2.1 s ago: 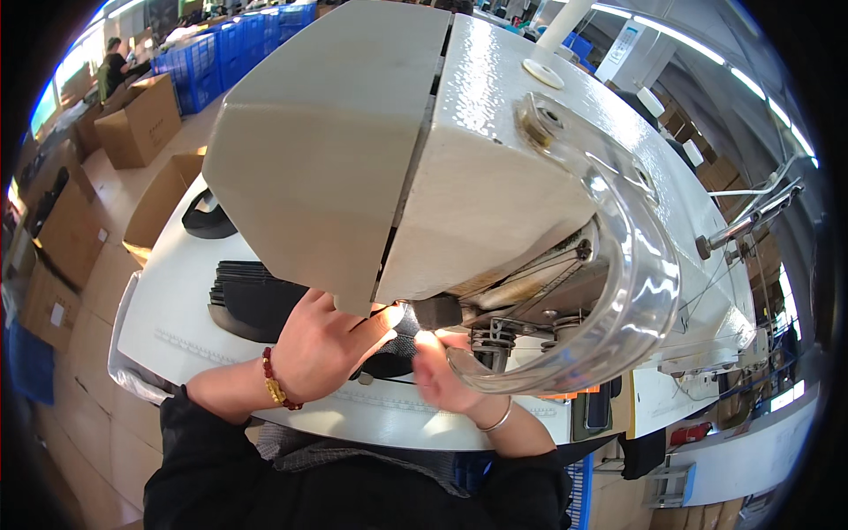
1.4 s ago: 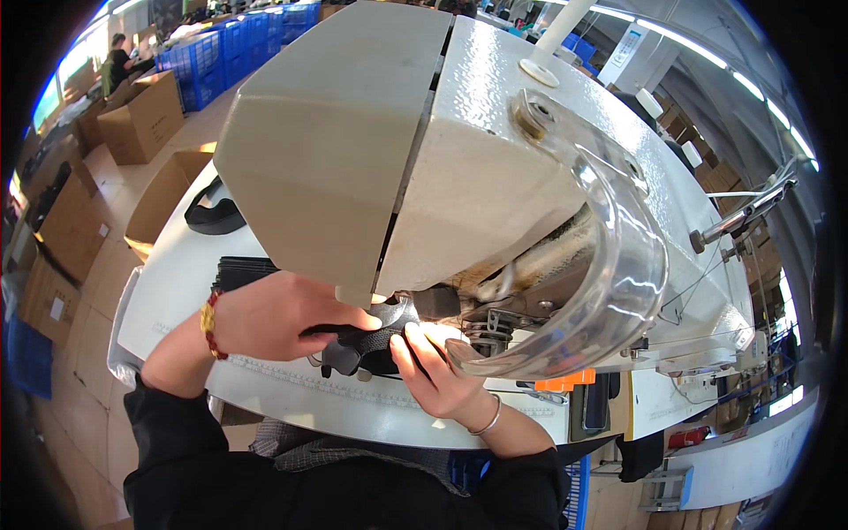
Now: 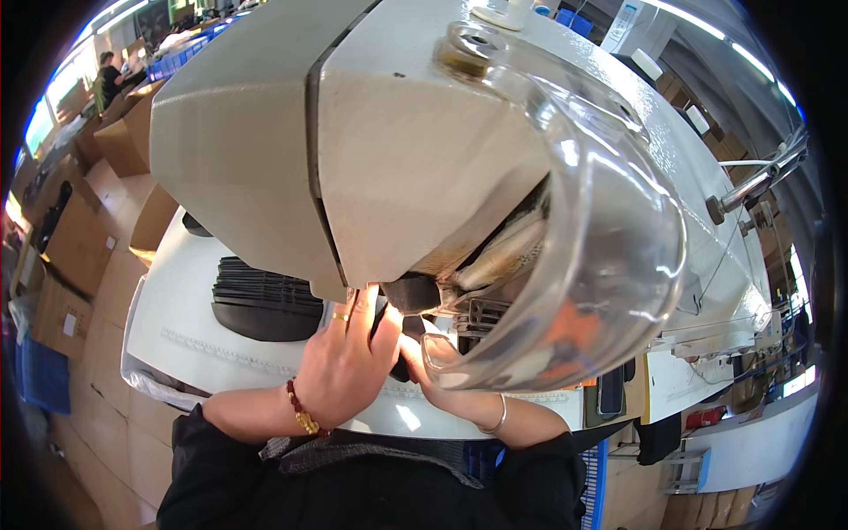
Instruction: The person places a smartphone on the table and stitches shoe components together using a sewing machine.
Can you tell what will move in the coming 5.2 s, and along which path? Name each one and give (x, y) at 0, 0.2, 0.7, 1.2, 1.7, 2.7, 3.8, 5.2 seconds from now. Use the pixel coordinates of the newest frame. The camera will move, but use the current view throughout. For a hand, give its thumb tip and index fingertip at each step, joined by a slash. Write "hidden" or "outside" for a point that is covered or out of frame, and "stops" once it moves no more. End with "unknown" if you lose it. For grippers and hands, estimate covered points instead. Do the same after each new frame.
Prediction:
black shoe upper with leather trim: (398, 342) (404, 336) (373, 341) (383, 337) (393, 336) (380, 342) (375, 329) (392, 345)
left hand: (387, 339)/(387, 312) (390, 332)/(393, 305) (327, 335)/(368, 321) (351, 356)/(374, 349) (354, 363)/(374, 348) (367, 320)/(375, 308) (355, 309)/(365, 304) (360, 357)/(352, 338)
right hand: (403, 346)/(397, 360) (401, 344)/(396, 347) (391, 354)/(389, 355) (392, 352)/(394, 376) (386, 372)/(397, 385) (389, 362)/(388, 362) (417, 351)/(405, 332) (399, 391)/(436, 380)

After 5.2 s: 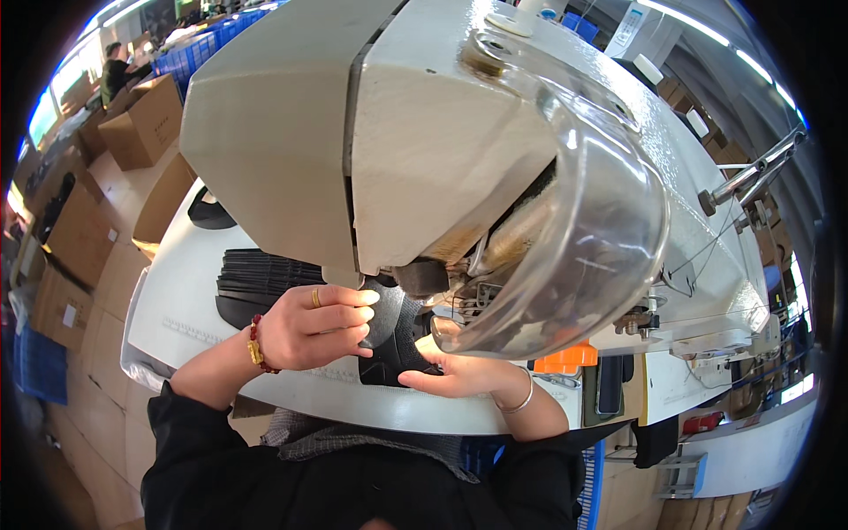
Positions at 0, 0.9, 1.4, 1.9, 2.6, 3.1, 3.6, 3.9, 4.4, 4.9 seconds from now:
black shoe upper with leather trim: (395, 338) (402, 329) (420, 324) (400, 299) hidden hidden (308, 252) (227, 164) (239, 181) (218, 204)
left hand: (363, 350)/(356, 330) (366, 314)/(370, 291) (378, 307)/(381, 293) (380, 290)/(382, 247) (391, 280)/(388, 239) (388, 284)/(389, 262) (324, 244)/(319, 201) (226, 221)/(221, 195) (238, 206)/(232, 177) (271, 318)/(286, 284)
right hand: (400, 384)/(437, 374) (436, 348)/(454, 348) (482, 300)/(481, 298) (410, 337)/(408, 323) (431, 325)/(432, 316) (437, 322)/(423, 299) (621, 484)/(495, 509) outside outside (596, 435)/(581, 435)

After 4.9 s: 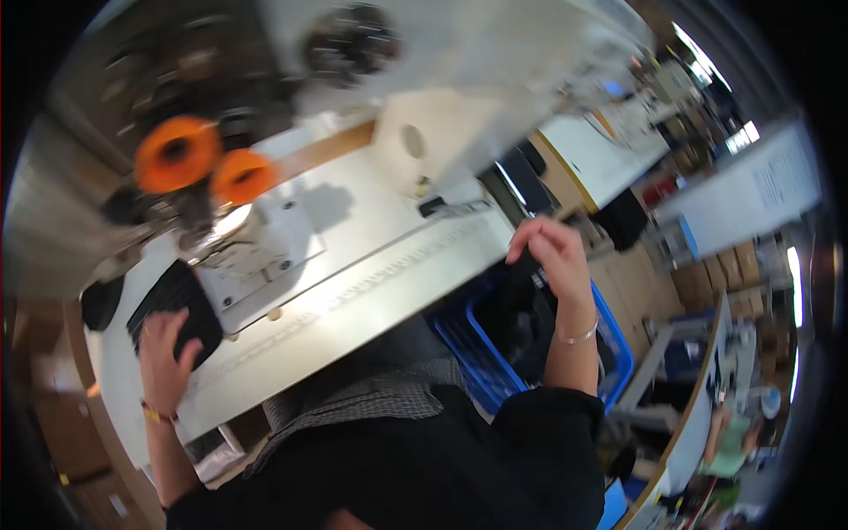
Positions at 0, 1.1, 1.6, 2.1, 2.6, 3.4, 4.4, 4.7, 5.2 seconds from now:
black mesh shoe upper: hidden (519, 260) (227, 292) (253, 275) (250, 276) (285, 260) (231, 281) (228, 282) (243, 277)
black curved leather strip: hidden (185, 319) (177, 281) (213, 273) (218, 269) (226, 259) (201, 297) (200, 302) (218, 285)
left hand: (189, 347)/(176, 310) (190, 338)/(198, 288) (197, 296)/(187, 256) (236, 296)/(220, 271) (242, 294)/(230, 265) (241, 291)/(221, 263) (208, 306)/(209, 275) (203, 326)/(207, 285) (232, 315)/(215, 269)
right hand: (534, 242)/(520, 250) (564, 238)/(560, 217) (250, 285)/(228, 280) (284, 277)/(262, 274) (278, 283)/(257, 279) (361, 171)/(333, 181) (281, 271)/(262, 271) (281, 262)/(257, 260) (282, 261)/(258, 249)

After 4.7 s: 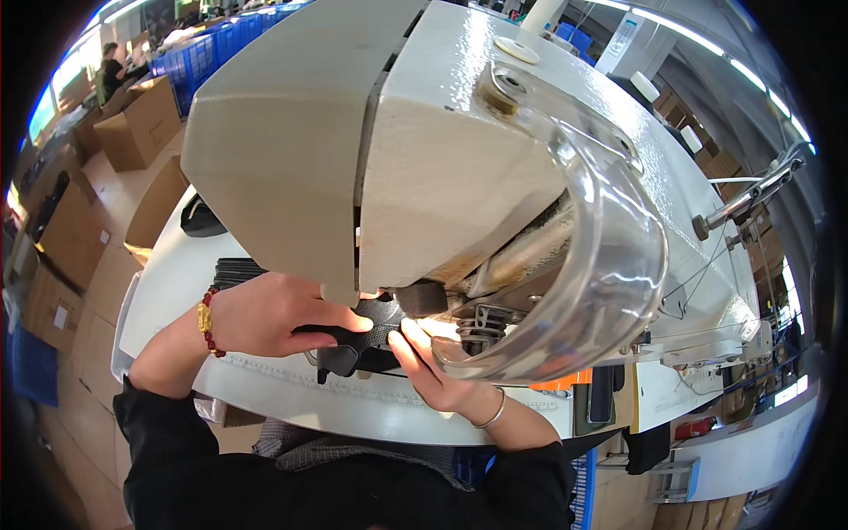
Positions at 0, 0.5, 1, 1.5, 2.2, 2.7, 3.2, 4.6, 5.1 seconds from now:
black mesh shoe upper: (368, 337) (381, 340) (398, 351) (401, 347) (398, 343) (402, 342) (404, 342) (398, 337) (398, 335)
black curved leather strip: (331, 330) (354, 328) (375, 332) (359, 381) (346, 376) (349, 382) (349, 381) (356, 339) (360, 345)
left hand: (326, 355)/(359, 332) (352, 363)/(371, 323) (379, 337)/(388, 309) (365, 343)/(369, 327) (351, 364)/(371, 354) (354, 371)/(368, 360) (356, 356)/(375, 345) (362, 328)/(367, 312) (349, 321)/(364, 316)
right hand: (412, 348)/(400, 336) (413, 348)/(405, 327) (392, 346)/(386, 363) (393, 352)/(391, 356) (390, 355)/(381, 367) (382, 379)/(390, 394) (386, 376)/(383, 374) (426, 335)/(407, 311) (410, 344)/(406, 319)

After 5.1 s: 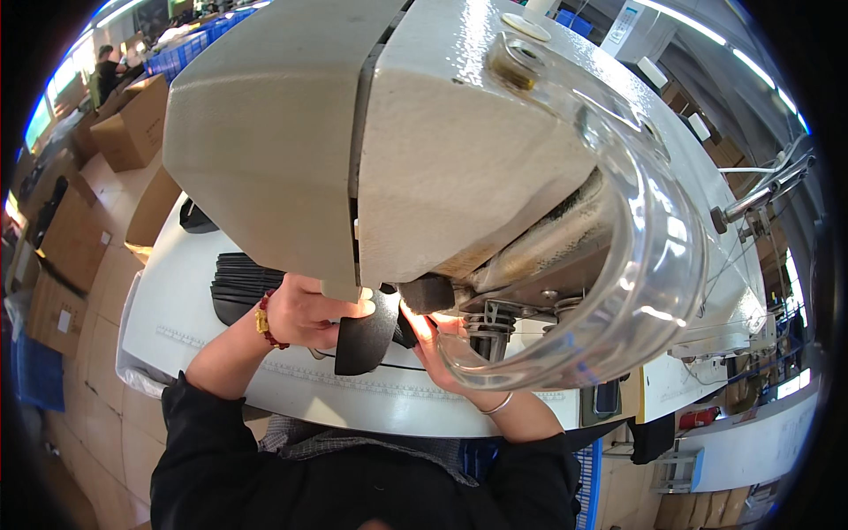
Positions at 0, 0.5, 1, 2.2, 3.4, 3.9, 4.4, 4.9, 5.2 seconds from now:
black mesh shoe upper: (403, 327) (404, 325) (411, 322) (401, 351) (421, 332) (407, 311) hidden hidden hidden
black curved leather strip: (364, 338) (372, 331) (377, 326) (386, 315) (385, 288) (388, 292) hidden hidden hidden
left hand: (352, 314)/(367, 308) (356, 304)/(370, 295) (366, 315)/(376, 287) (358, 321)/(368, 304) (372, 297)/(363, 269) (378, 301)/(380, 274) (383, 291)/(383, 260) (381, 281)/(381, 249) (380, 291)/(381, 267)
right hand: (415, 335)/(410, 311) (453, 308)/(435, 297) (438, 327)/(420, 319) (411, 360)/(439, 357) (475, 297)/(453, 295) (417, 333)/(400, 317) (449, 318)/(448, 313) (436, 322)/(436, 311) (438, 329)/(423, 307)

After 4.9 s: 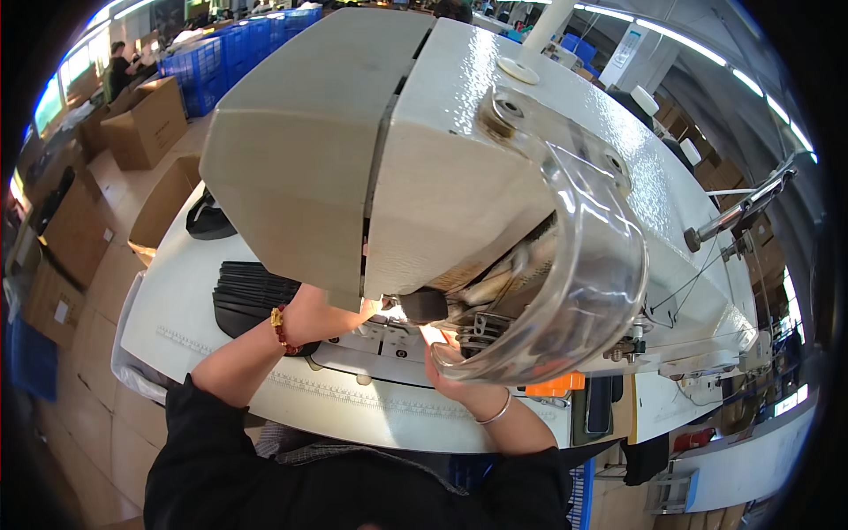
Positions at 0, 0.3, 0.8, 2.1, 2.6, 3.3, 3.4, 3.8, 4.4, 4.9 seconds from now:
black mesh shoe upper: hidden hidden (263, 230) (204, 210) stops
black curved leather strip: hidden hidden (273, 245) (201, 226) (211, 237) stops
black mesh shoe upper: hidden hidden hidden (527, 492) (577, 501) (359, 330) (362, 328) (385, 351) stops
left hand: (379, 298)/(381, 267) (379, 307)/(381, 284) (293, 240)/(286, 211) (214, 224)/(219, 198) (272, 305)/(278, 271) (301, 311)/(314, 275) (307, 307)/(326, 273) (367, 350)/(373, 330) (372, 352)/(377, 333) (374, 349)/(382, 326)
right hand: (431, 340)/(431, 329) (433, 346)/(419, 324) (497, 358)/(477, 340) (532, 490)/(545, 486) (603, 498)/(611, 492) (386, 350)/(367, 340) (383, 348)/(365, 338) (396, 363)/(390, 357) (395, 368)/(389, 359) (399, 374)/(392, 360)

